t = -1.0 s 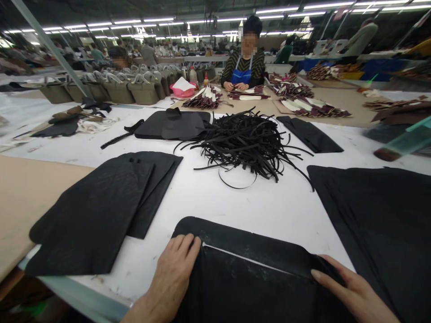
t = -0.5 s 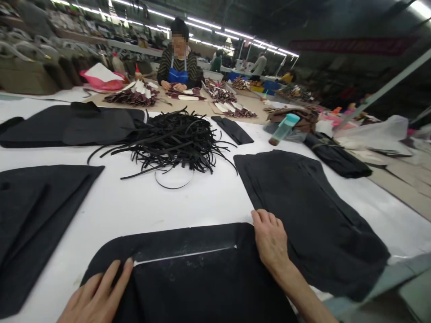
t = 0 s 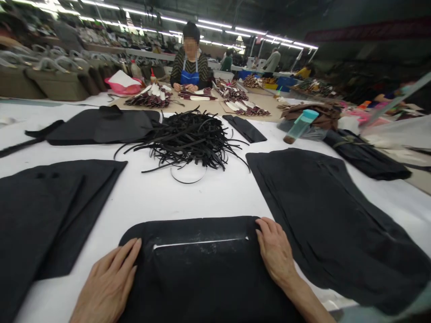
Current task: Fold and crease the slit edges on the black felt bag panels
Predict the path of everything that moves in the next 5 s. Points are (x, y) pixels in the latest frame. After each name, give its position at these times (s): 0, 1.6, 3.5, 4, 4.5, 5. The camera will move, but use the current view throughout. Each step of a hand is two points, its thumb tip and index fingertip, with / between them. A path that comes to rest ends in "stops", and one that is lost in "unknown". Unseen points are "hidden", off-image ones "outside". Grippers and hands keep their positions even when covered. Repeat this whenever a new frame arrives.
black felt panel with slit: (202, 275) (176, 234) (199, 269) (201, 263) (202, 266) (202, 270)
thin black strip: hidden (177, 220) (201, 248) stops
left hand: (131, 267)/(141, 245) (161, 237)/(172, 229) (155, 250)/(150, 266) (151, 251)/(149, 263) (150, 251)/(148, 263) (146, 250)/(143, 258)
right hand: (260, 230)/(256, 221) (191, 227)/(187, 230) (251, 242)/(256, 255) unknown

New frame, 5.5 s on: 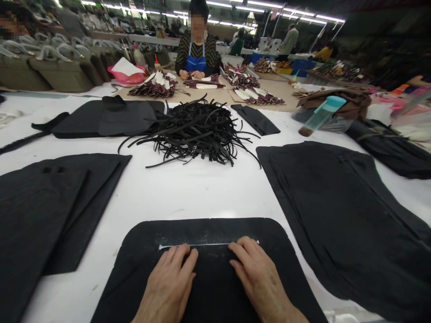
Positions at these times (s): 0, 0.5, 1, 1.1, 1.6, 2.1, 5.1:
left hand: (187, 268)/(199, 251) (185, 269)/(198, 254) (185, 269)/(198, 254) (184, 270)/(198, 253) (184, 270)/(198, 253) (190, 280)/(208, 253) (175, 255)/(179, 266)
right hand: (238, 259)/(228, 253) (240, 258)/(230, 254) (239, 259)/(229, 254) (240, 258)/(230, 254) (239, 258)/(230, 254) (237, 273)/(222, 253) (196, 262)/(195, 249)

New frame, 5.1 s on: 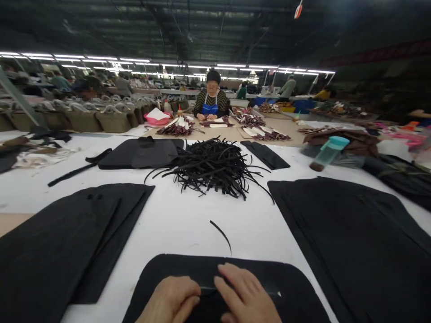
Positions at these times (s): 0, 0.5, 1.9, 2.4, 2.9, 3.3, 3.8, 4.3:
thin black strip: (226, 242) (228, 291) (228, 285) (228, 286) (238, 286) (237, 286) (232, 286) (230, 285)
left hand: (193, 296)/(196, 311) (181, 284)/(178, 301) (172, 276)/(171, 285) (173, 277)/(181, 275) unknown
right hand: (214, 308)/(213, 291) (278, 289)/(278, 303) (275, 282)/(282, 300) (278, 280)/(288, 296) (284, 282)/(287, 295) (283, 284)/(287, 295) (283, 284)/(292, 297) (251, 301)/(235, 281)

